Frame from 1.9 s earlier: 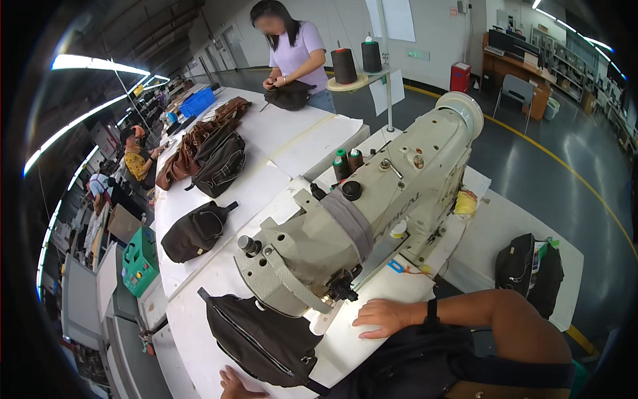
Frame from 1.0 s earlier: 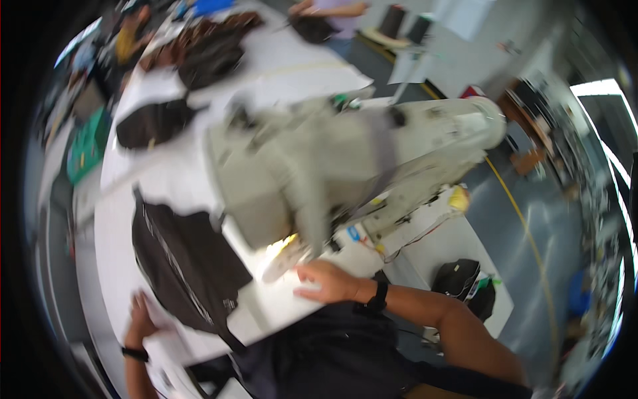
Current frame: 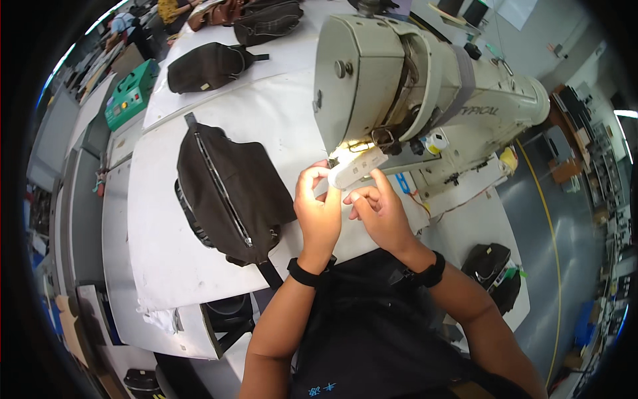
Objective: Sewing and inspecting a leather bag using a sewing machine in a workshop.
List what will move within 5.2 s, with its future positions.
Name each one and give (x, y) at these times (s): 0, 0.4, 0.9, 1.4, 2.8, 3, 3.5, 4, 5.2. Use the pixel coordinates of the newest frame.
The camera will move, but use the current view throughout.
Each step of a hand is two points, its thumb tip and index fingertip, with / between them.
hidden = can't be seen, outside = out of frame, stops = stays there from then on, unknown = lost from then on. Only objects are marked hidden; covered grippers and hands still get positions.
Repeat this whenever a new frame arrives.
left hand: (336, 178)/(330, 173) (320, 191)/(312, 170) (324, 182)/(326, 160) (324, 192)/(305, 167) (340, 176)/(331, 165) (337, 175)/(326, 164) (333, 180)/(321, 169) (333, 196)/(314, 170) (380, 240)/(326, 208)
right hand: (355, 198)/(362, 168) (362, 198)/(368, 170) (353, 194)/(359, 159) (344, 209)/(348, 176) (324, 205)/(345, 168) (329, 199)/(346, 168) (343, 207)/(362, 168) (360, 194)/(377, 166) (401, 191)/(420, 162)

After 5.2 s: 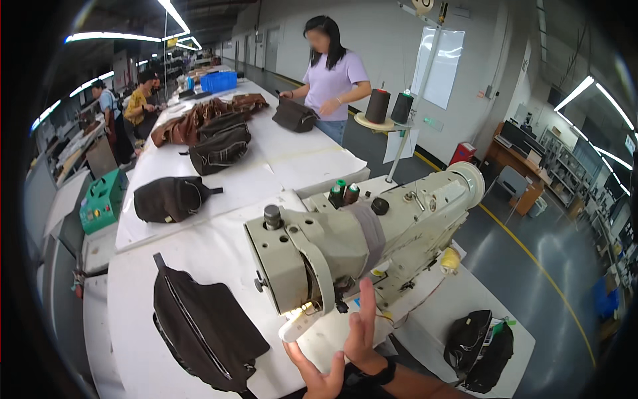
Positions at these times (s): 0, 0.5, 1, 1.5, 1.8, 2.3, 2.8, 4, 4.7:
left hand: (346, 356)/(290, 338) (305, 365)/(294, 349) (309, 364)/(305, 354) stops
right hand: (353, 315)/(367, 284) (337, 337)/(334, 331) stops

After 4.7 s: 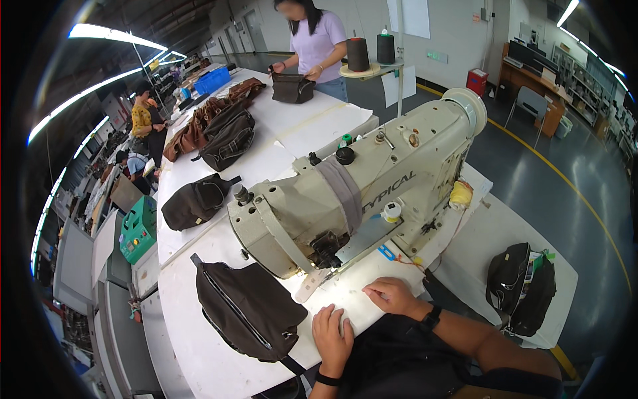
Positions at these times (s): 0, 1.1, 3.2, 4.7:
dark brown zippered bag: (248, 309) (248, 309) (290, 339) (284, 341)
left hand: (346, 322)/(341, 313) (346, 316)/(338, 306) (239, 305)/(247, 303) (256, 358)/(252, 347)
right hand: (369, 292)/(367, 291) (371, 282)/(368, 282) (341, 336)/(329, 326) outside

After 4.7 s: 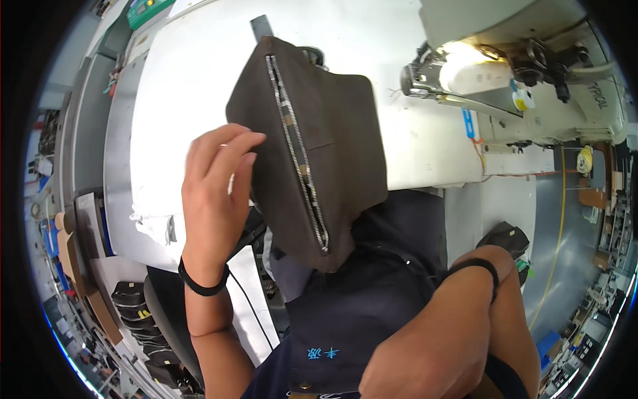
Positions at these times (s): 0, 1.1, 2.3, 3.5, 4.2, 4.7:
dark brown zippered bag: (309, 150) (303, 154) (305, 167) (300, 159) (296, 160) (303, 152)
left hand: (245, 160)/(252, 139) (271, 205)/(282, 198) (273, 191)/(266, 174) (274, 195)/(278, 180) (272, 199)/(275, 181) (277, 201)/(279, 177)
right hand: outside (312, 200)/(306, 189) (310, 225)/(311, 211) (292, 186)/(289, 178) (307, 170)/(317, 162) (290, 190)/(290, 180)

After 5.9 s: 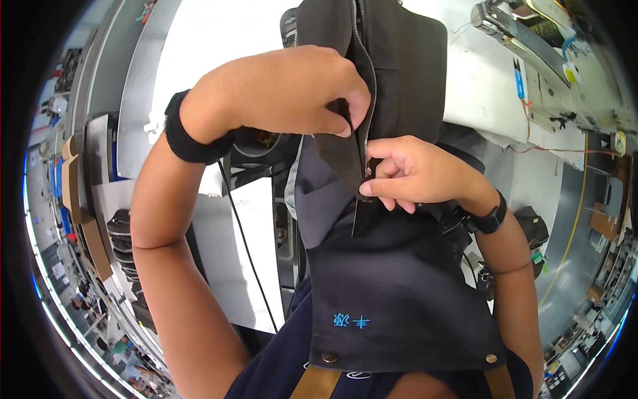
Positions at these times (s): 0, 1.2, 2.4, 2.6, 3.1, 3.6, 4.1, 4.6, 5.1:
dark brown zippered bag: (367, 80) (438, 93) (414, 83) (413, 83) (414, 82) (399, 79) (397, 77) (397, 78) (413, 79)
left hand: (344, 125)/(349, 120) (411, 123)/(420, 119) (415, 156)/(407, 154) (412, 148)/(403, 146) (400, 154)/(409, 146) (414, 180)/(423, 166) (413, 174)/(418, 165) (424, 183)/(418, 168) (427, 137)/(408, 121)
right hand: (367, 188)/(362, 183) (432, 184)/(407, 202) (423, 189)/(414, 198) (424, 189)/(413, 196) (422, 188)/(411, 197) (426, 192)/(417, 203) (425, 192)/(420, 205) (430, 193)/(421, 202) (437, 194)/(428, 203)

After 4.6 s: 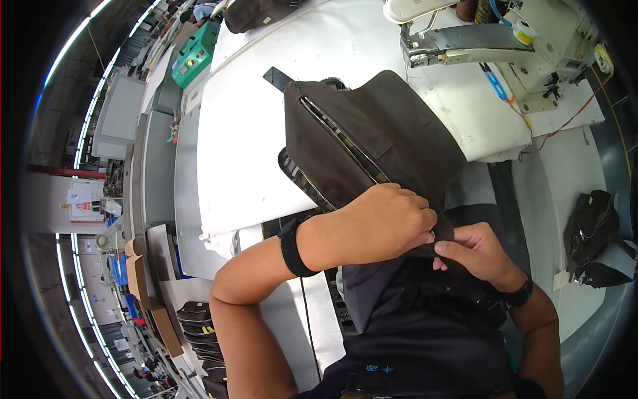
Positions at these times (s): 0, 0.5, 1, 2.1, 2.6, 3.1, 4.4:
dark brown zippered bag: (371, 155) (380, 152) (362, 172) (356, 181) (356, 182) (367, 172) (380, 136)
left hand: (425, 240)/(416, 229) (408, 199)/(378, 197) (289, 171)/(268, 149) (299, 188)/(300, 179) (300, 180)/(301, 173) (296, 165)/(310, 147) (376, 40)/(363, 47)
right hand: (439, 246)/(435, 257) (445, 245)/(441, 255) (408, 274)/(424, 274) (410, 275)/(423, 274) (407, 274)/(426, 278) (437, 265)/(436, 263) (387, 94)/(377, 96)

